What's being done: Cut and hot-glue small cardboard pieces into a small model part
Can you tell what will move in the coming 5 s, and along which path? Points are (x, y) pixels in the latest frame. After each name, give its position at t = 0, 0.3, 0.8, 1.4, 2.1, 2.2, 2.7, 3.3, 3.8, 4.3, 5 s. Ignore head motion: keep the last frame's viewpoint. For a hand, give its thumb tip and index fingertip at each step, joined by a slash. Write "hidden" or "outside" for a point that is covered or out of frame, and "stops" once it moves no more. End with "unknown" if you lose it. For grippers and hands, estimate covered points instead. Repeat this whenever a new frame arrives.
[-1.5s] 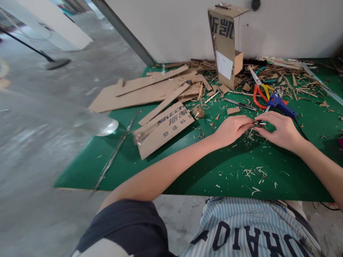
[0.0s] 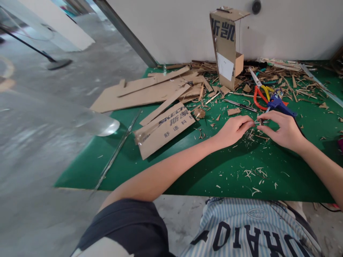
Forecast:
right hand: (259, 126)/(256, 121) (258, 126)/(256, 122) (259, 126)/(257, 121) (258, 127)/(257, 121) (258, 133)/(256, 121) (258, 135)/(256, 121) (258, 128)/(256, 121) (259, 136)/(256, 116) (257, 131)/(256, 125) (260, 129)/(252, 122) (257, 126)/(257, 128)

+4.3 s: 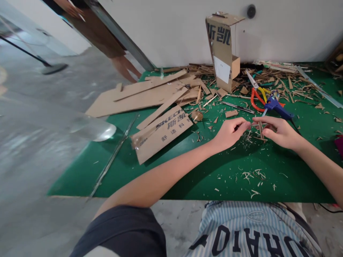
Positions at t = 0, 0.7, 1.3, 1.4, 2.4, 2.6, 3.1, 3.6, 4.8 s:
small cardboard model part: (260, 129) (258, 124) (259, 127) (258, 126) (257, 122) (257, 122) (258, 122) (256, 121) (255, 122)
left hand: (251, 123)/(249, 132) (249, 121)/(247, 129) (249, 122)/(246, 129) (249, 122)/(246, 129) (246, 119)/(244, 128) stops
right hand: (258, 131)/(250, 124) (255, 128)/(255, 129) (265, 119)/(255, 132) (260, 122)/(254, 131) (262, 121)/(253, 129) (256, 123)/(255, 130) (262, 116)/(252, 127) (254, 122)/(252, 126) (256, 121)/(250, 122)

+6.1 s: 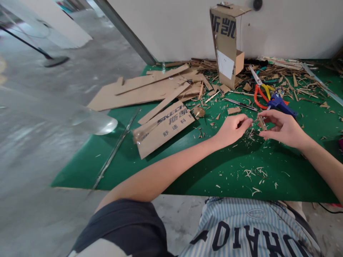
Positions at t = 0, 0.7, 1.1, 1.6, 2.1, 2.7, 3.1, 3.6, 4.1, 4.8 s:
small cardboard model part: (262, 123) (260, 118) (262, 125) (260, 125) (259, 122) (257, 124) (256, 126) (257, 126) (249, 119) (239, 110)
left hand: (252, 120)/(248, 130) (251, 116)/(246, 126) (253, 119)/(246, 129) (252, 120)/(247, 127) (255, 125)/(253, 129) (258, 130)/(253, 135) (258, 124)/(254, 134) (257, 124)/(251, 130) (254, 128)/(251, 127) (241, 115)/(241, 106)
right hand: (258, 137)/(256, 117) (256, 138)/(256, 105) (257, 139)/(255, 118) (262, 133)/(259, 103) (260, 122)/(253, 120) (259, 127)/(252, 122) (262, 126)/(256, 119) (266, 121)/(260, 116) (277, 109)/(274, 99) (261, 127)/(258, 119)

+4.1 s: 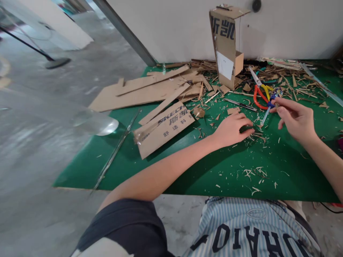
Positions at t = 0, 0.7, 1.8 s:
small cardboard model part: (248, 119) (239, 111) (244, 114)
left hand: (253, 128)/(251, 127) (240, 115)/(240, 107) (222, 94)/(222, 87)
right hand: (276, 109)/(273, 99) (260, 127)/(257, 119) (254, 133)/(250, 134)

